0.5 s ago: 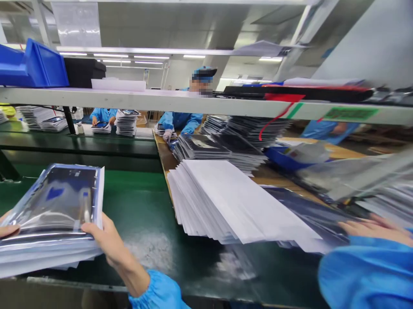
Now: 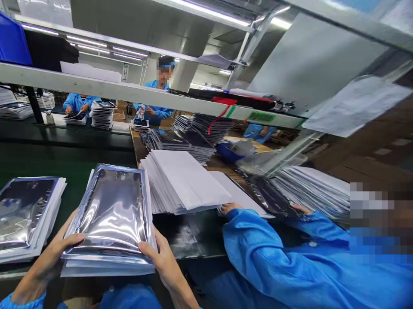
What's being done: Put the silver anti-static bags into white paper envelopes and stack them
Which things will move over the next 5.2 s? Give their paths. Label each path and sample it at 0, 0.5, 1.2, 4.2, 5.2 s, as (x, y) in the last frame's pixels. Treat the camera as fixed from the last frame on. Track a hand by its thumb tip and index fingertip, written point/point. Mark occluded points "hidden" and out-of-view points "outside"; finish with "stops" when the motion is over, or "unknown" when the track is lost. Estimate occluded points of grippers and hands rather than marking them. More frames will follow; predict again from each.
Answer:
stack of silver bags and white envelopes: (111, 221) (115, 211) (99, 231) (113, 197) (113, 197)
silver anti-static bag: (113, 210) (110, 207) (93, 223) hidden (129, 257)
white paper envelope: hidden hidden hidden (98, 210) (79, 229)
left hand: (85, 227)/(85, 205) (72, 239)/(79, 213) (69, 247)/(61, 239) (78, 256)/(97, 230) (69, 300)/(74, 301)
right hand: (139, 241)/(135, 222) (137, 248)/(136, 218) (120, 238)/(122, 236) unknown

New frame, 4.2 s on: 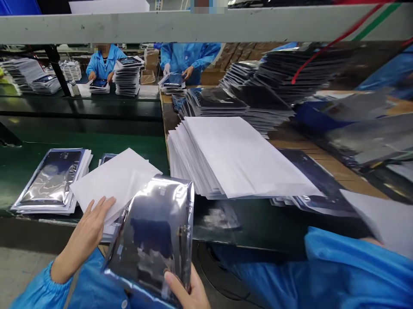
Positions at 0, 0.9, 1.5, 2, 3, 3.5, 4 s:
silver anti-static bag: hidden (146, 227) (147, 233) (156, 253) outside outside outside
white paper envelope: (115, 183) (99, 198) (105, 203) (116, 220) (110, 269) (122, 276) (116, 274)
left hand: (98, 221)/(115, 201) (93, 253)/(97, 254) (84, 251)/(86, 264) (87, 278)/(95, 295) (76, 287)/(81, 292) (83, 295)/(86, 304) (82, 271)/(86, 269)

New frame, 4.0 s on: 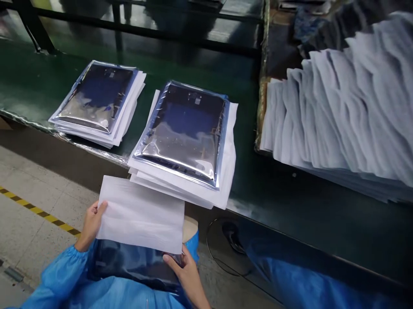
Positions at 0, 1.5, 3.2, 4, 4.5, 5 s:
white paper envelope: (142, 215) (142, 230) (110, 228) outside outside outside
silver anti-static bag: (184, 133) (184, 133) (184, 133) (184, 133) (181, 117) (185, 109)
left hand: (109, 202)/(111, 201) (116, 218)/(116, 218) unknown
right hand: (166, 254)/(169, 241) (185, 241)/(191, 237) (143, 251)/(138, 226) unknown

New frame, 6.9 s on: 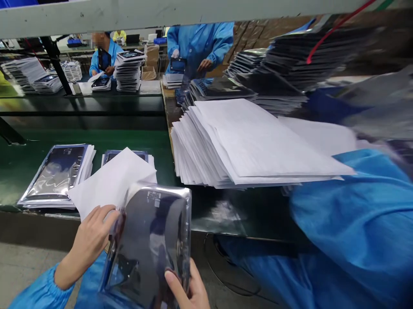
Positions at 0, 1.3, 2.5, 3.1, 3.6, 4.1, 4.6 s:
silver anti-static bag: (152, 249) (148, 227) (116, 303) hidden hidden hidden hidden
white paper envelope: (111, 185) (110, 193) (109, 246) (126, 286) (118, 280) (57, 302) (284, 104)
left hand: (103, 222)/(119, 213) (93, 249)/(95, 251) (83, 267)/(84, 262) (89, 306)/outside outside unknown
right hand: (170, 267)/(175, 250) (162, 230)/(163, 225) (150, 250)/(149, 243) (160, 290)/(162, 285) (141, 289)/(145, 276) (84, 295)/(88, 271) (304, 144)/(308, 136)

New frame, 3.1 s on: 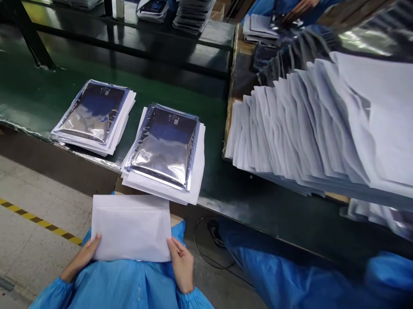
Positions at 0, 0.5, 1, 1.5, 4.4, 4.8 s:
white paper envelope: (132, 227) (126, 222) (80, 225) outside (393, 127) (393, 127)
silver anti-static bag: (164, 146) (164, 146) (164, 146) (164, 146) hidden (188, 195)
white paper envelope: (197, 165) (197, 165) (197, 165) (197, 165) (167, 115) (169, 131)
left hand: (102, 232)/(106, 236) (100, 241)/(100, 235) unknown
right hand: (167, 240)/(167, 237) (152, 235)/(154, 227) (109, 228)/(110, 210) unknown

